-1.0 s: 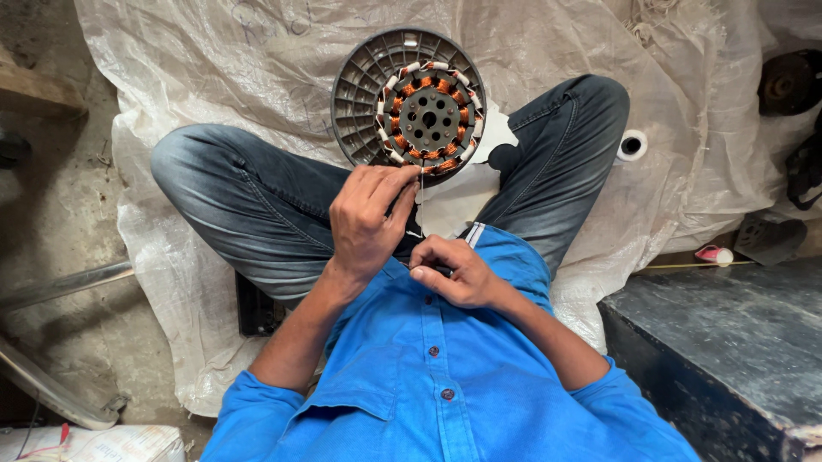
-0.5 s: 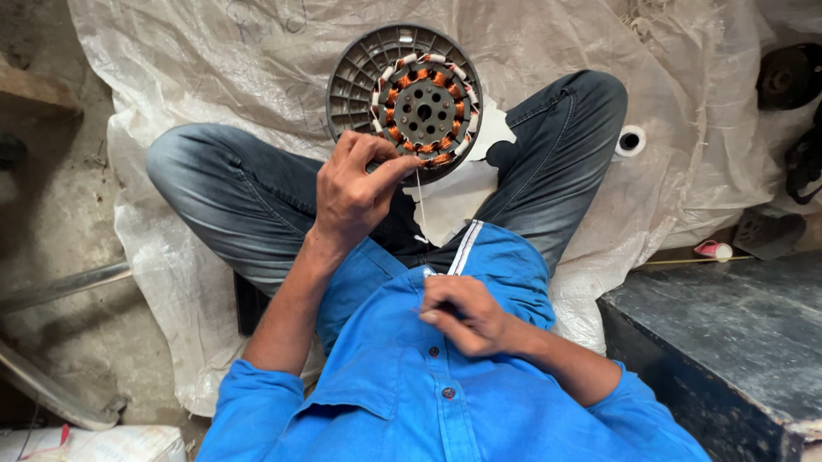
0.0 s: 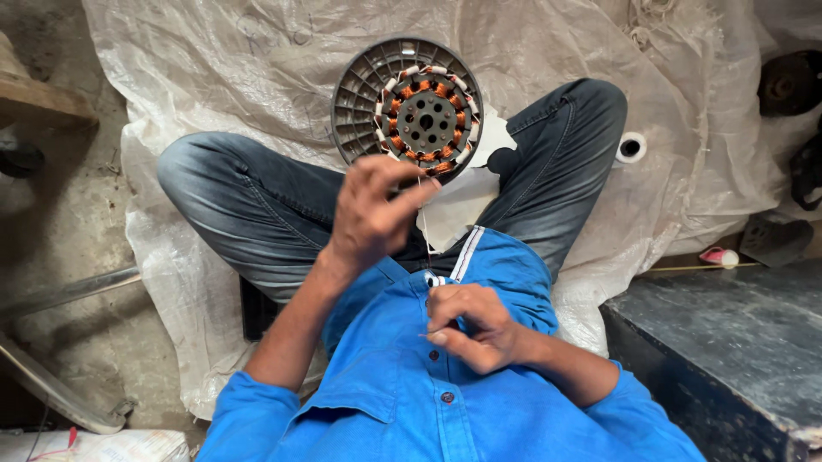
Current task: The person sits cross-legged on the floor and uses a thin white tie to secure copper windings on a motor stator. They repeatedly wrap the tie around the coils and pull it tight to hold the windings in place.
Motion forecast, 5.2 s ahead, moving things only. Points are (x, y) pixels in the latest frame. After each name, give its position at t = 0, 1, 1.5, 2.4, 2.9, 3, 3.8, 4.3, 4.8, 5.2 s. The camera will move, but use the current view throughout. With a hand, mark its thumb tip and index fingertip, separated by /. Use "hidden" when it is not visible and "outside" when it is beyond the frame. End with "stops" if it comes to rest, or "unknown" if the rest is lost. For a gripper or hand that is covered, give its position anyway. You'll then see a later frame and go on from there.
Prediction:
thin white tie string: (425, 237) (424, 207) (426, 205) (420, 178) (423, 189) (420, 194) (414, 222) (420, 221) (426, 219) (435, 205)
left hand: (412, 202)/(431, 187) (426, 217)/(426, 216) (430, 218)/(425, 207) (417, 182)/(409, 166) (427, 206)/(421, 202) (427, 216)/(424, 213) (417, 185)/(414, 169) (415, 174)/(414, 160) (415, 176)/(414, 163) (427, 218)/(428, 203)
right hand: (435, 334)/(436, 328) (444, 220)/(451, 211) (436, 161)/(445, 158) (425, 157)/(429, 147) (433, 164)/(438, 152) (436, 185)/(437, 174) (413, 273)/(411, 268) (443, 286)/(438, 283) (456, 287)/(454, 283) (473, 181)/(478, 172)

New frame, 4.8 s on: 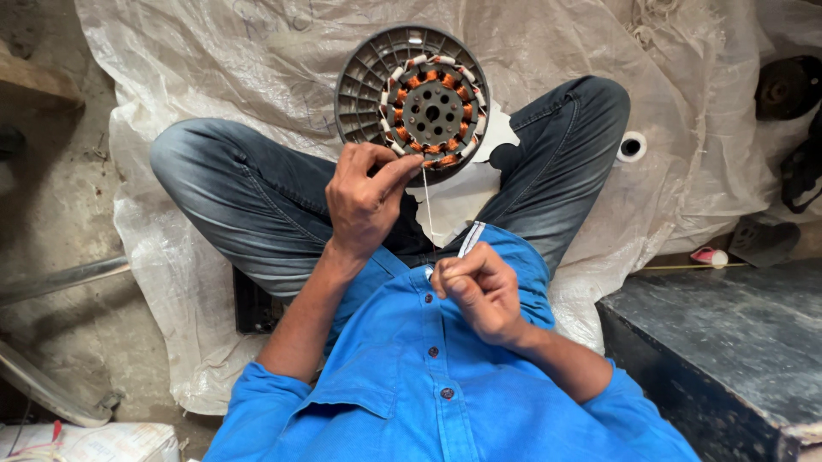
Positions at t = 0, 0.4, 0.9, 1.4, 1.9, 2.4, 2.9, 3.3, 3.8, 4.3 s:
thin white tie string: (429, 216) (440, 202) (452, 176) (455, 185) (451, 186) (443, 198) (427, 193) (412, 183) (420, 198) (422, 194)
left hand: (418, 171)/(417, 158) (430, 214)/(431, 200) (431, 215)/(427, 205) (438, 221)/(426, 210) (453, 208)/(445, 192) (436, 215)/(435, 201) (425, 203)/(423, 191) (412, 183)/(410, 167) (424, 192)/(427, 179) (437, 212)/(434, 207)
right hand: (460, 286)/(457, 281) (480, 178)/(486, 169) (451, 208)/(439, 197) (448, 229)/(450, 218) (471, 215)/(483, 205) (447, 154)/(456, 147) (440, 145)/(445, 139) (433, 138)/(435, 128) (429, 148)/(435, 132) (429, 196)/(429, 186)

